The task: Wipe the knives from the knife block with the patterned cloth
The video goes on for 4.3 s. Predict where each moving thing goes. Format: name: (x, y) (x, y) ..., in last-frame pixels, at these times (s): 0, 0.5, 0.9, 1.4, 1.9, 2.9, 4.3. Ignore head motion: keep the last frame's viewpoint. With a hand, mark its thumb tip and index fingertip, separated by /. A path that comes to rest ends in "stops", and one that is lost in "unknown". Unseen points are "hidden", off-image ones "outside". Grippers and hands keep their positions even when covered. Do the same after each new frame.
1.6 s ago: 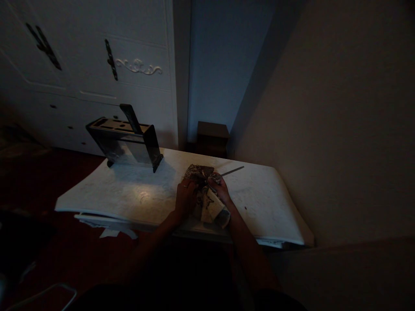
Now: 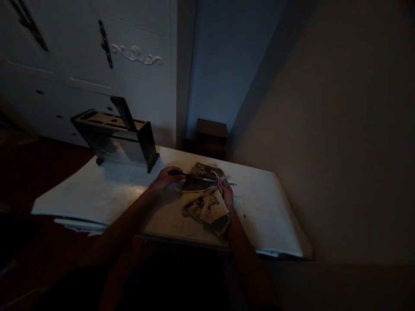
honing steel with black handle: (201, 179) (193, 171) (191, 169) (193, 169) (193, 171) (194, 171) (195, 180)
left hand: (185, 177)/(181, 172) (174, 166)/(172, 161) (170, 163)/(168, 159) (167, 161)/(168, 158) (167, 163)/(169, 159) (167, 161)/(169, 159) (180, 178)/(176, 175)

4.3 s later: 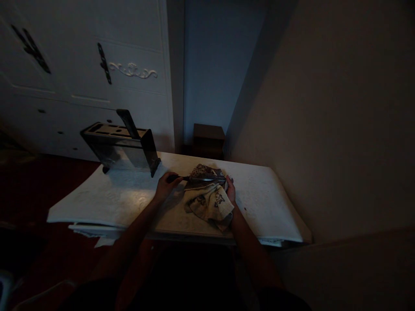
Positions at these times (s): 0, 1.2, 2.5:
honing steel with black handle: (196, 180) (191, 179) (208, 165)
left hand: (182, 178)/(178, 177) (176, 175)/(172, 178) (188, 175)/(191, 175)

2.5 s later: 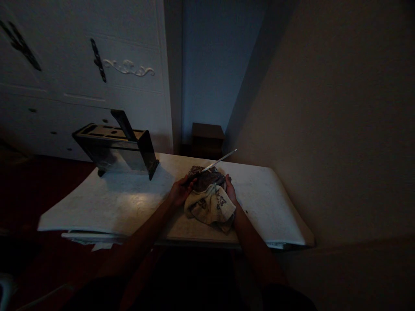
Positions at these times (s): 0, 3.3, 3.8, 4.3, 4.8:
honing steel with black handle: (209, 167) (225, 189) (225, 185) (218, 169) (210, 168)
left hand: (188, 178)/(191, 177) (201, 174)/(196, 192) (202, 177)/(198, 192) unknown

